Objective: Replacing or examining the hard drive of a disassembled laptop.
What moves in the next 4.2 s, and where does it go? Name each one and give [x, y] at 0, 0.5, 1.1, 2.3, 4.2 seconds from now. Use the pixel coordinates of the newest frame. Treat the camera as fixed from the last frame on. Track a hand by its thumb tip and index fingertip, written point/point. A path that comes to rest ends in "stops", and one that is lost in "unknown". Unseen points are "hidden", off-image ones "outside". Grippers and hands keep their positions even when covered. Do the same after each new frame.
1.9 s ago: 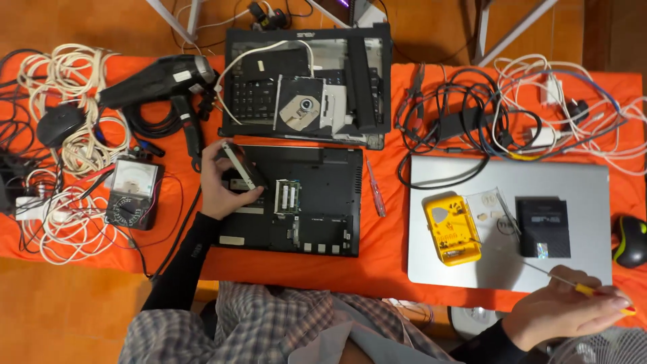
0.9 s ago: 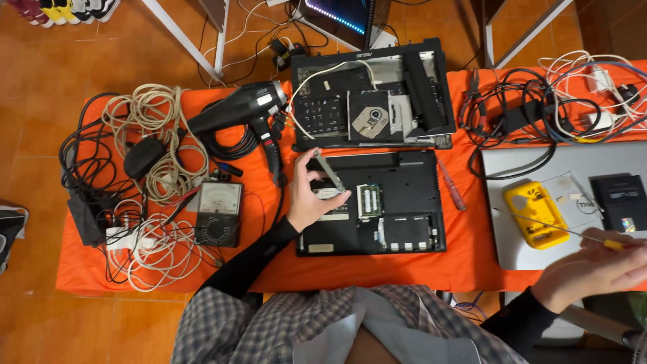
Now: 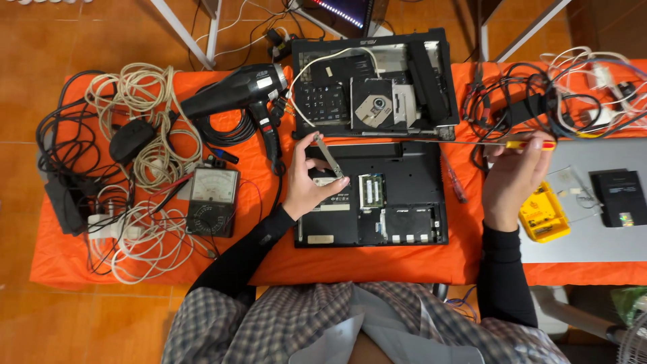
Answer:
hard drive in metal caddy: [330, 157] [330, 150] [337, 146] [341, 144] [334, 149]
long screwdriver with yellow and red handle: [480, 144] [540, 149] [642, 225] [639, 218] hidden
left hand: [344, 179]/[316, 131] [346, 176]/[320, 128] [351, 166]/[327, 123] [354, 166]/[331, 122] [348, 174]/[323, 125]
right hand: [541, 141]/[525, 142] [596, 158]/[583, 154] outside outside [646, 251]/[628, 246]

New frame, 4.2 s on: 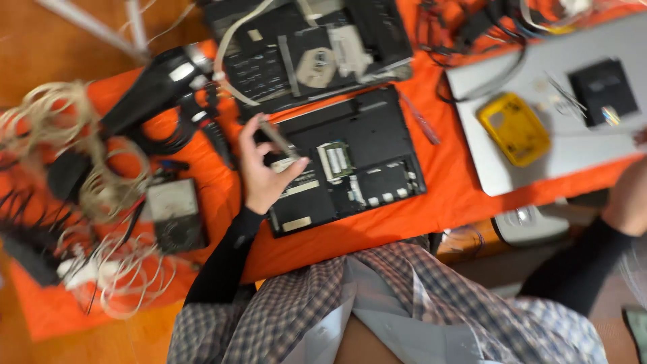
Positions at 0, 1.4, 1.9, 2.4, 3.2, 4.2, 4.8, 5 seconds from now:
hard drive in metal caddy: [279, 140] [288, 135] [281, 134] [285, 125] [309, 127] [308, 125] [312, 122] [311, 121]
long screwdriver with yellow and red handle: hidden hidden hidden [642, 120] [547, 68] [417, 95] [410, 95] [410, 96]
left hand: [304, 162]/[257, 117] [313, 156]/[270, 110] [304, 156]/[259, 111] [306, 146]/[269, 103] [332, 152]/[288, 101] [332, 147]/[282, 100] [334, 145]/[287, 97] [334, 145]/[287, 97]
right hand: outside/[628, 146] outside unknown

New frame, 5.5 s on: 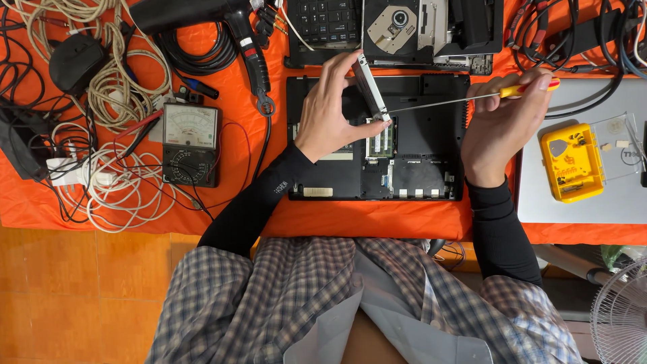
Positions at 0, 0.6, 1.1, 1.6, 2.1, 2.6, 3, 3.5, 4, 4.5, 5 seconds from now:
left hand: [385, 122]/[356, 50] [385, 122]/[356, 50] [384, 122]/[356, 52] [384, 124]/[355, 52] [383, 125]/[355, 53] [382, 126]/[355, 58] stops
right hand: [551, 83]/[518, 92] [551, 82]/[518, 90] [551, 81]/[520, 90] [551, 82]/[519, 89] [550, 82]/[519, 90] [544, 92]/[513, 101] [543, 94]/[511, 100] [534, 93]/[507, 101] [534, 97]/[505, 105] [540, 100]/[509, 109] [541, 102]/[509, 109]

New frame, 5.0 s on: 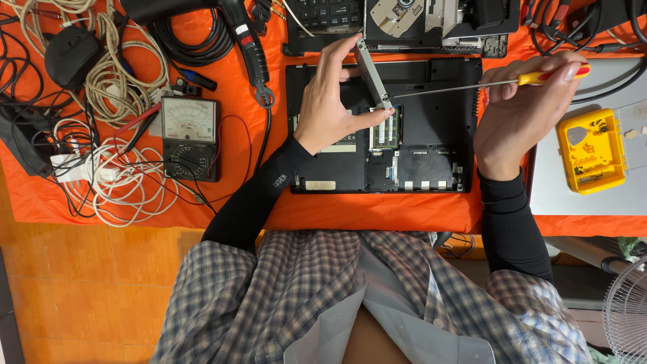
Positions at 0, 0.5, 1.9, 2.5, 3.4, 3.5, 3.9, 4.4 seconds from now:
hard drive in metal caddy: [373, 75] [376, 74] [399, 69] stops
long screwdriver with yellow and red handle: [492, 84] [500, 80] outside outside stops
left hand: [388, 112]/[356, 37] [390, 113]/[361, 36] [413, 104]/[391, 30] [411, 105]/[391, 29] [413, 103]/[391, 26] stops
right hand: [573, 78]/[534, 86] [584, 72]/[547, 76] outside outside outside outside outside outside

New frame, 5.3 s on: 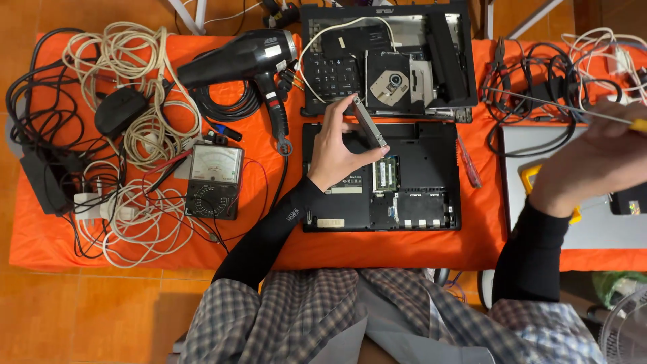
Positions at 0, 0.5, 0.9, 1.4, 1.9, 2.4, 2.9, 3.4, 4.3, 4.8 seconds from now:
long screwdriver with yellow and red handle: [578, 110] [495, 116] [481, 129] [476, 132] [470, 128] [467, 131] [449, 113] [424, 105] [418, 118] [423, 108]
right hand: outside/[616, 135] [572, 109]/[544, 112] [543, 118]/[521, 126] [533, 121]/[515, 126] [522, 118]/[506, 123] [517, 121]/[503, 125] [454, 107]/[463, 88] [431, 94]/[432, 60] [411, 118]/[411, 95] [418, 107]/[420, 84]

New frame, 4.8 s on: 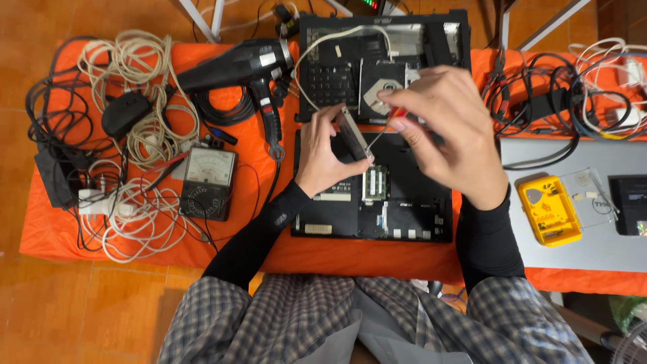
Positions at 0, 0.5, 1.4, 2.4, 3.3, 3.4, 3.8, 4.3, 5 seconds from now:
right hand: [388, 120]/[388, 98] [381, 129]/[382, 111] [384, 117]/[379, 91] [387, 122]/[383, 99] [388, 121]/[384, 100] [393, 113]/[385, 92] [386, 126]/[384, 102] [387, 125]/[384, 104] [392, 116]/[388, 93]

